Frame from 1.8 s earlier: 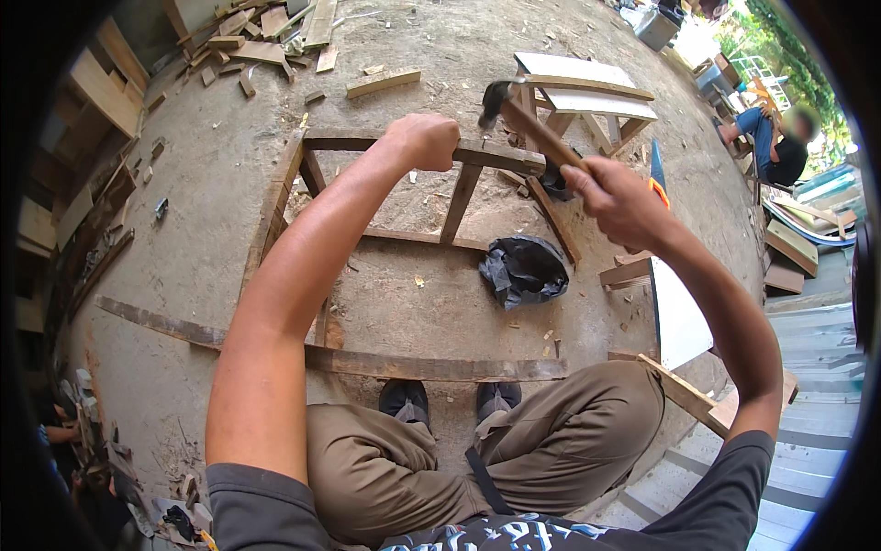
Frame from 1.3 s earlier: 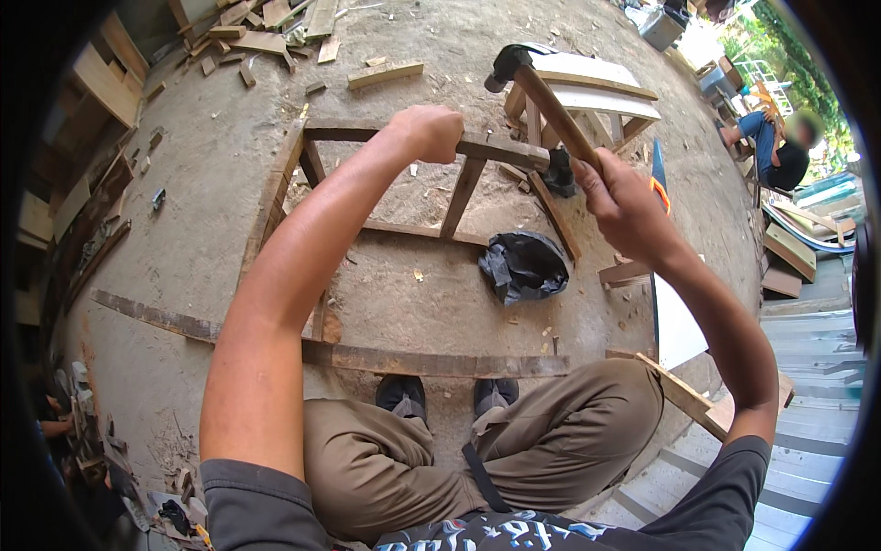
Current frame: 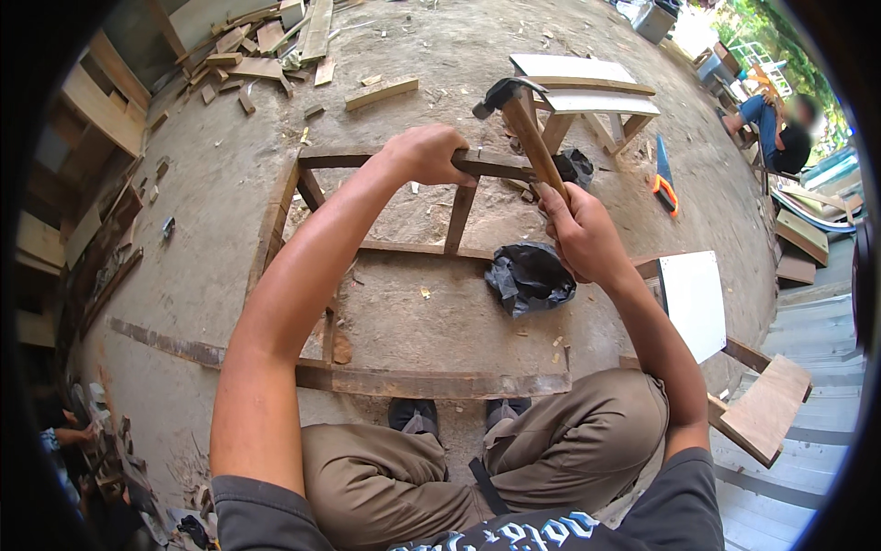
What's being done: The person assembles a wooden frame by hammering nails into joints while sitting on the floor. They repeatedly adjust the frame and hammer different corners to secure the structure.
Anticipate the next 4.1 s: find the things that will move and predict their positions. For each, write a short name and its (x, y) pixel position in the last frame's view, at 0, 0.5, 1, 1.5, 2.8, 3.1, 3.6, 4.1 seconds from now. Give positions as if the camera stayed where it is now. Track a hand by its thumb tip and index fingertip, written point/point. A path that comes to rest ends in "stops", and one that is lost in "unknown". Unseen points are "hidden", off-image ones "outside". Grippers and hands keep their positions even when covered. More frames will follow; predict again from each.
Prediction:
claw hammer with wooden handle: (540, 157) (542, 153) (549, 156) (547, 165) (628, 54) (559, 124) (541, 163) (543, 164)
left hand: (472, 186)/(455, 165) (465, 192)/(450, 164) (454, 184)/(456, 152) (431, 171)/(425, 165) (431, 172)/(422, 165) (464, 189)/(448, 153) (475, 185)/(459, 163) (471, 195)/(446, 167)
right hand: (547, 190)/(550, 214) (567, 191)/(577, 209) (566, 193)/(569, 212) (568, 202)/(576, 223) (618, 93)/(603, 113) (568, 158)/(568, 177) (561, 199)/(573, 219) (560, 197)/(576, 216)

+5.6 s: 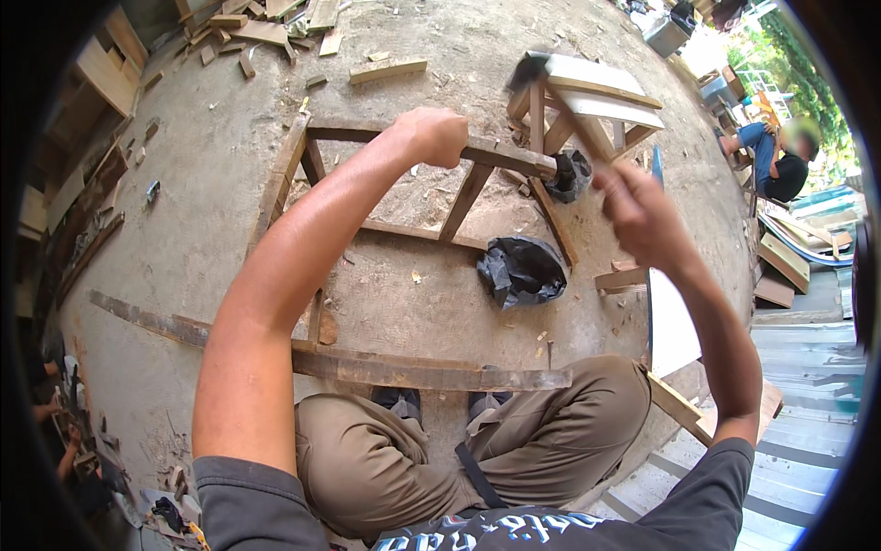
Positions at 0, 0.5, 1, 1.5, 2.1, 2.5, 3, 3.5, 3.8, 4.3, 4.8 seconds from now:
claw hammer with wooden handle: (581, 127) (591, 134) (566, 166) (561, 166) (558, 175) (608, 108) (580, 139) (567, 164) (554, 159) (579, 137) (562, 185)
left hand: (441, 152)/(440, 150) (446, 157)/(443, 148) (482, 179)/(453, 151) (487, 174)/(475, 153) (473, 184)/(463, 152) (437, 151)/(440, 150) (442, 151)/(445, 150) stops
right hand: (601, 170)/(598, 184) (598, 174)/(600, 197) (573, 200)/(577, 223) (570, 202)/(574, 227) (569, 211)/(576, 232) (613, 162)/(610, 185) (587, 183)/(585, 202) (582, 201)/(588, 216) (571, 197)/(575, 216) (580, 187)/(578, 209) (574, 205)/(581, 214)

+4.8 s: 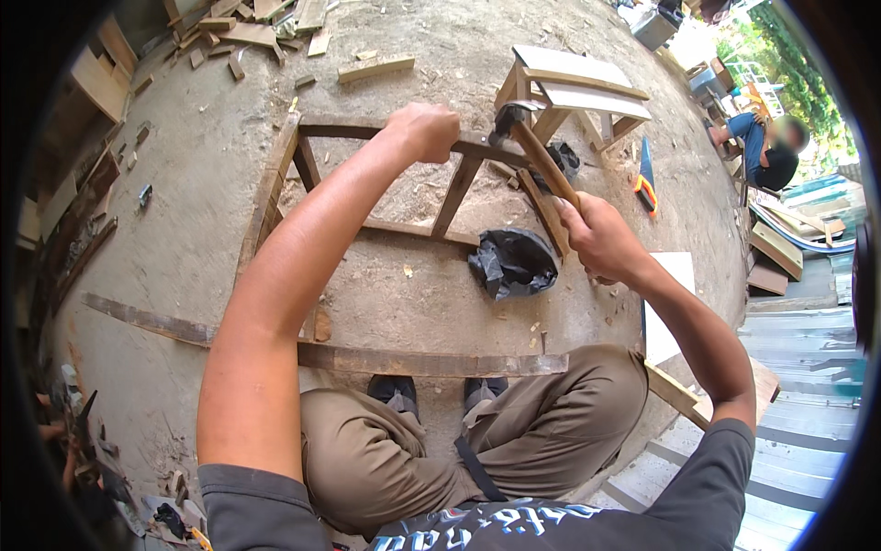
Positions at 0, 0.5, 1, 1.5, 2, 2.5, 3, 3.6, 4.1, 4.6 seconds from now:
claw hammer with wooden handle: (548, 171) (584, 88) (537, 158) (571, 130) (546, 148) (555, 273) (542, 293) stops
wooden chair frame: (402, 229) (415, 226) (405, 229) (404, 230) (409, 239) (415, 254) (415, 254) (381, 228) (396, 84) (383, 153)
left hand: (431, 146)/(433, 145) (423, 146)/(424, 142) (429, 146)/(427, 142) (427, 144)/(427, 143) (427, 141)/(424, 136) (347, 178)/(349, 114) (218, 332)/(258, 378) (243, 273)/(259, 279) (300, 108)/(284, 117) (286, 232)/(279, 230)
right hand: (561, 191)/(568, 200) (583, 140)/(576, 156) (555, 194)/(559, 216) (574, 179)/(576, 197) (555, 186)/(562, 202) (554, 296)/(562, 291) (486, 159)/(500, 117) (440, 100)/(472, 125) (521, 144)/(504, 157) (498, 219)/(485, 217)

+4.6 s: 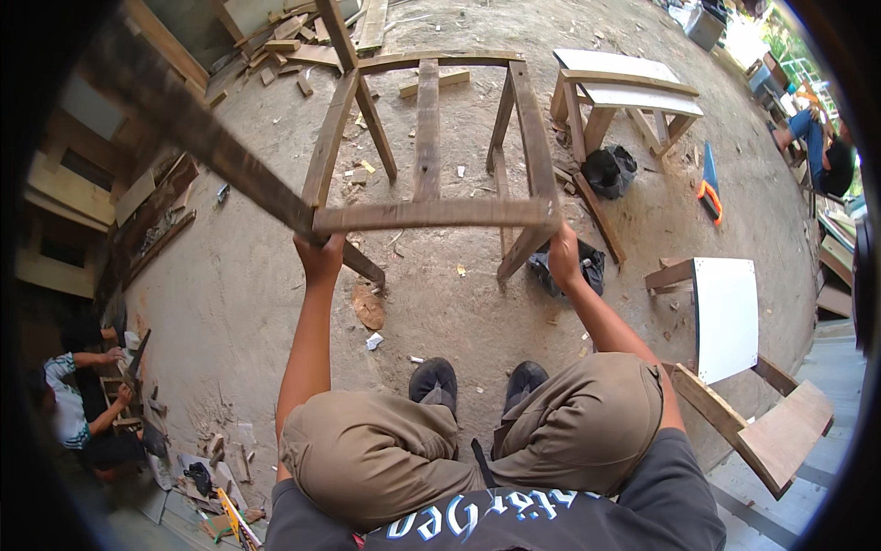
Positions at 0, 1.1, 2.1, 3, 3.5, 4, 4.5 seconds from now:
wooden chair frame: (427, 152) (443, 174) (452, 176) (461, 166) (426, 156) (428, 153) (436, 155)
left hand: (343, 220)/(336, 218) (373, 254)/(371, 252) (388, 262)/(384, 250) (382, 250)/(368, 237) (340, 229)/(327, 211) (294, 115)/(309, 103) (352, 281)/(377, 243)
right hand: (547, 218)/(536, 218) (519, 205)/(512, 225) (522, 210)/(528, 229) (567, 173)/(577, 166) (541, 119)/(544, 112) (548, 177)/(562, 161) (561, 189)/(536, 184)

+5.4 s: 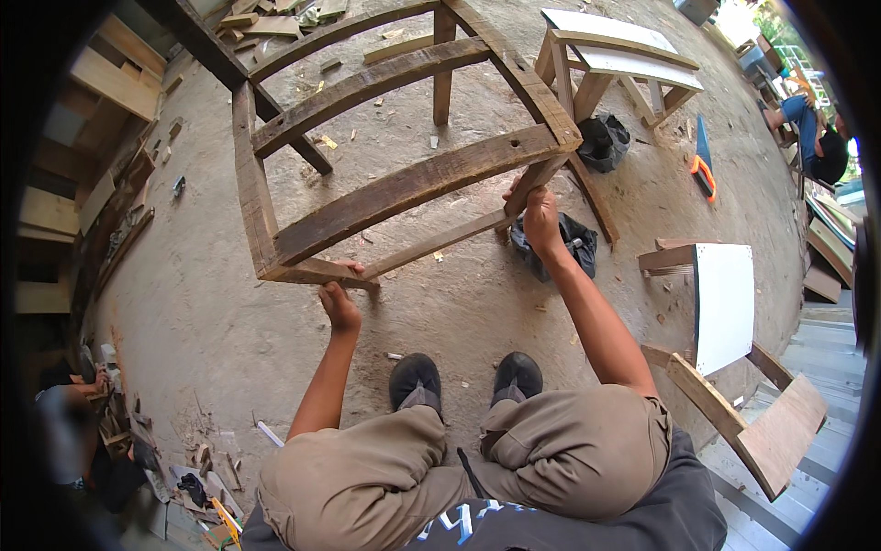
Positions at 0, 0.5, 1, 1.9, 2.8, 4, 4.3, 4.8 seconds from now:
wooden chair frame: (392, 138) (391, 141) (391, 137) (390, 134) (355, 52) (353, 69) (374, 99) (382, 142)
left hand: (327, 285)/(353, 264) (328, 285)/(351, 263) (327, 288)/(353, 265) (341, 276)/(356, 266) (285, 193)/(317, 205) (291, 209)/(321, 217) (317, 250)/(341, 247) (335, 287)/(345, 269)
right hand: (538, 186)/(511, 186) (530, 198)/(506, 201) (530, 203)/(505, 206) (528, 196)/(503, 195) (502, 107)/(489, 135) (484, 136)/(493, 137) (493, 180)/(500, 176) (486, 226)/(497, 206)

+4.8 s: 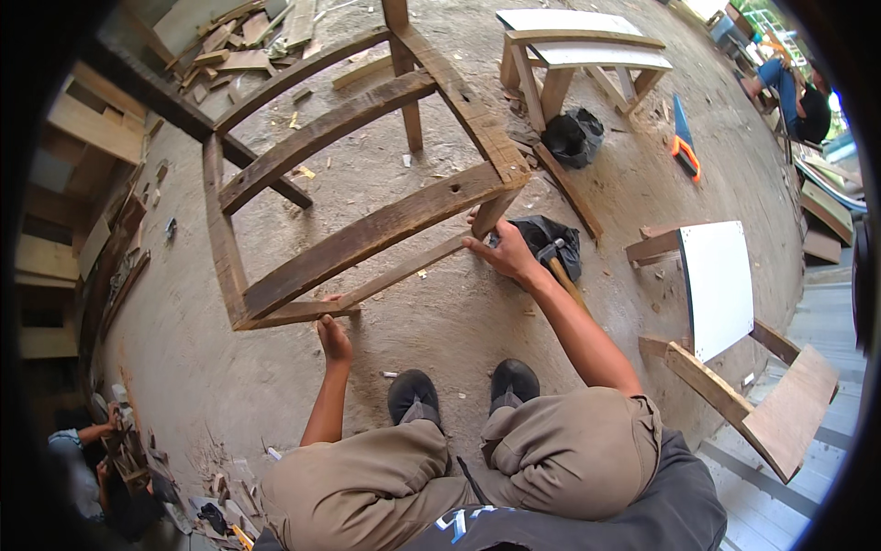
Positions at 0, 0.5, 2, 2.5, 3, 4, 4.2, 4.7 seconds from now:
short dark wooden slat: (569, 190) (574, 189) (399, 276) (403, 277) (422, 306) (440, 149) (464, 133) (457, 127)
left hand: (327, 314)/(336, 296) (398, 314)/(394, 316) (375, 300)/(376, 286) (360, 289)/(380, 291) (394, 282)/(403, 302) (428, 266)/(415, 257) stops
right hand: (465, 240)/(475, 218) (583, 222)/(602, 216) (471, 261)/(477, 250) (460, 243)/(459, 248) (479, 322)/(486, 288) (488, 170)/(476, 178) (502, 169)/(487, 177) (484, 157)/(471, 161)

